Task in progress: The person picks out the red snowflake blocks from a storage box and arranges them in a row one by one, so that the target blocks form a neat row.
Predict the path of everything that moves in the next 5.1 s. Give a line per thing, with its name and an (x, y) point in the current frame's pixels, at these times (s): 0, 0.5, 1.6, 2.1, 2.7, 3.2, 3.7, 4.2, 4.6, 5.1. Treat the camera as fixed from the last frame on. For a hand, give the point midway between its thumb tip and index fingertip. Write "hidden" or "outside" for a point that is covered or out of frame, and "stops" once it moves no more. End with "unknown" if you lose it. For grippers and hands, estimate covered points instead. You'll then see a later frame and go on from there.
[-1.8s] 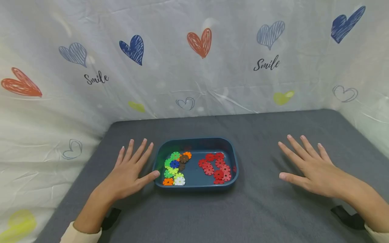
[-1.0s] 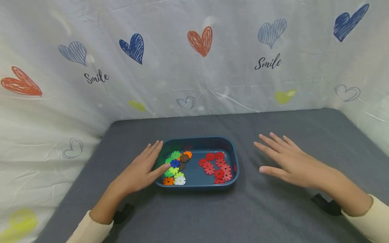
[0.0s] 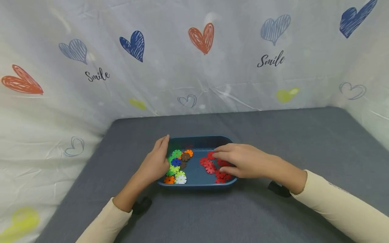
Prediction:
red snowflake block: hidden hidden hidden hidden (206, 157) (213, 148) (221, 145) (230, 142) (239, 140) (244, 144)
right hand: (216, 165) (206, 170) (205, 170) (203, 165) (204, 157) (214, 147) (222, 143) (231, 140) (240, 139) (245, 142)

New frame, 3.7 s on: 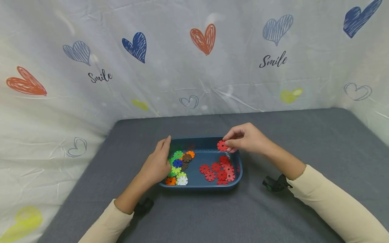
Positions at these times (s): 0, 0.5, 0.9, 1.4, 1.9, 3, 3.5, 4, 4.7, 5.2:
red snowflake block: (222, 146) (232, 143) (241, 141) (246, 145) (247, 150) stops
red snowflake block: (205, 169) (205, 169) (205, 169) (205, 169) (205, 169) (205, 169) (205, 169) (205, 169) (203, 174) (204, 179)
right hand: (224, 144) (233, 141) (242, 140) (247, 143) (248, 147) (247, 148) (233, 141) (210, 158) (207, 180) (208, 182)

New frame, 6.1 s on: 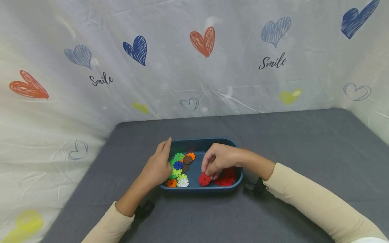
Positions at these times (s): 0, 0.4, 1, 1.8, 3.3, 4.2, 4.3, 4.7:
red snowflake block: (205, 178) (206, 169) (217, 156) (229, 147) (251, 149) (255, 152) stops
right hand: (204, 175) (206, 165) (218, 151) (231, 143) (253, 145) (257, 149) stops

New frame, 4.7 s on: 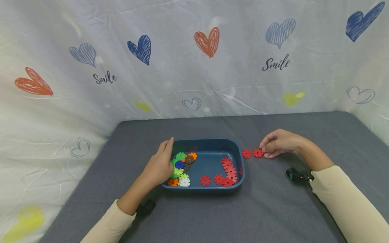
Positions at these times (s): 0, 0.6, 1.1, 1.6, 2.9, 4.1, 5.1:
red snowflake block: (206, 181) (206, 181) (206, 181) (206, 181) (205, 181) (205, 177) (212, 167)
right hand: (261, 151) (258, 151) (240, 150) (221, 159) (205, 181) (203, 174) (211, 164)

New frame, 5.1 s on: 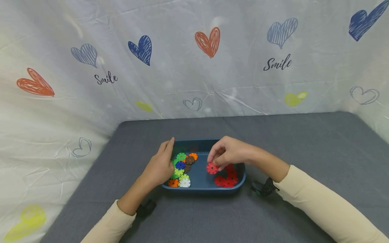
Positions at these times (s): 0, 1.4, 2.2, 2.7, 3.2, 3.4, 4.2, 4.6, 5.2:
red snowflake block: (213, 168) (240, 154) (263, 155) (271, 155) (271, 153) (271, 154) stops
right hand: (211, 165) (239, 149) (263, 150) (271, 151) (270, 150) (271, 149) (269, 149) (251, 146) (215, 176)

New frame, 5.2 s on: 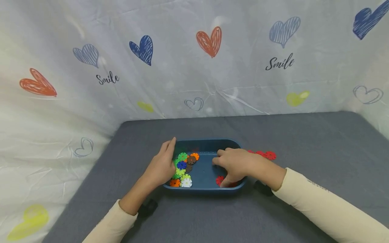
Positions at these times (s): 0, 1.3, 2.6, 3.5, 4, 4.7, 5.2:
red snowflake block: hidden (215, 180) (209, 173) (221, 164) (229, 161) (239, 157) (253, 152)
right hand: (217, 176) (212, 187) (209, 168) (220, 160) (228, 157) (238, 152) (254, 147)

